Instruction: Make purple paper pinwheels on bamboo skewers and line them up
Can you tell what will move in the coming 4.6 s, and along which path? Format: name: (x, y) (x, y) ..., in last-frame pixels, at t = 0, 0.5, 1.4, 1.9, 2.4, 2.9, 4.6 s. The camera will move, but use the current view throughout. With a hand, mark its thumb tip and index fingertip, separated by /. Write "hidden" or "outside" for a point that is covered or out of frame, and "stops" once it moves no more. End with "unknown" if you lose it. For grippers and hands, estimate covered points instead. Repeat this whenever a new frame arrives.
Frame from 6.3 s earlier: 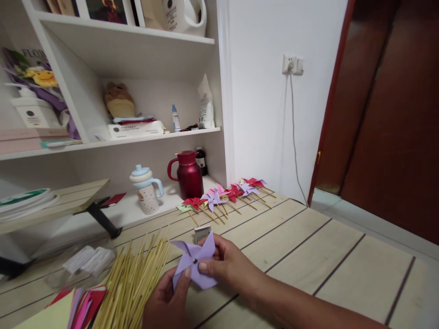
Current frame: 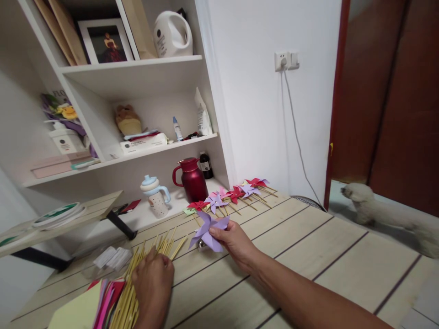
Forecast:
purple paper pinwheel: (209, 230) (213, 226) (213, 222) (216, 217) (212, 222) (214, 221) (219, 211)
bamboo skewer: (174, 256) (180, 257) (192, 259) (183, 271) hidden hidden (200, 278)
left hand: (163, 261)/(167, 266) (152, 264)/(155, 269) (195, 257)/(190, 243) (195, 263)/(192, 249) (199, 270)/(197, 258) (154, 252)/(162, 244) (204, 279)/(205, 288)
right hand: (209, 230)/(210, 227) (212, 225)/(215, 223) (213, 223)/(213, 221) (215, 219)/(216, 220) (213, 223)/(214, 225) (214, 221)/(214, 221) (220, 213)/(222, 213)

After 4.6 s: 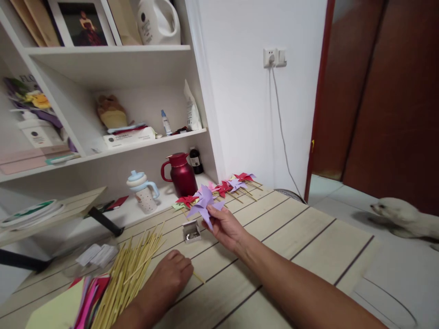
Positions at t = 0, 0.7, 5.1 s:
purple paper pinwheel: (205, 205) (203, 208) (186, 255)
bamboo skewer: (187, 269) (198, 294) (151, 259)
left hand: (190, 270)/(191, 277) (184, 261)/(188, 263) (156, 253)/(160, 248)
right hand: (206, 206)/(208, 206) (203, 210)/(204, 209) (182, 259)/(187, 251)

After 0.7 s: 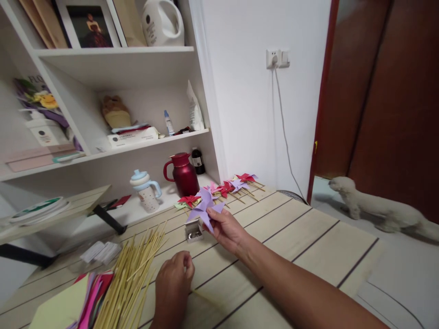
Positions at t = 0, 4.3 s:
purple paper pinwheel: (205, 207) (189, 253)
bamboo skewer: (200, 293) (154, 256)
left hand: (186, 260)/(190, 262) (159, 251)/(163, 247)
right hand: (206, 209)/(207, 209) (185, 257)/(189, 250)

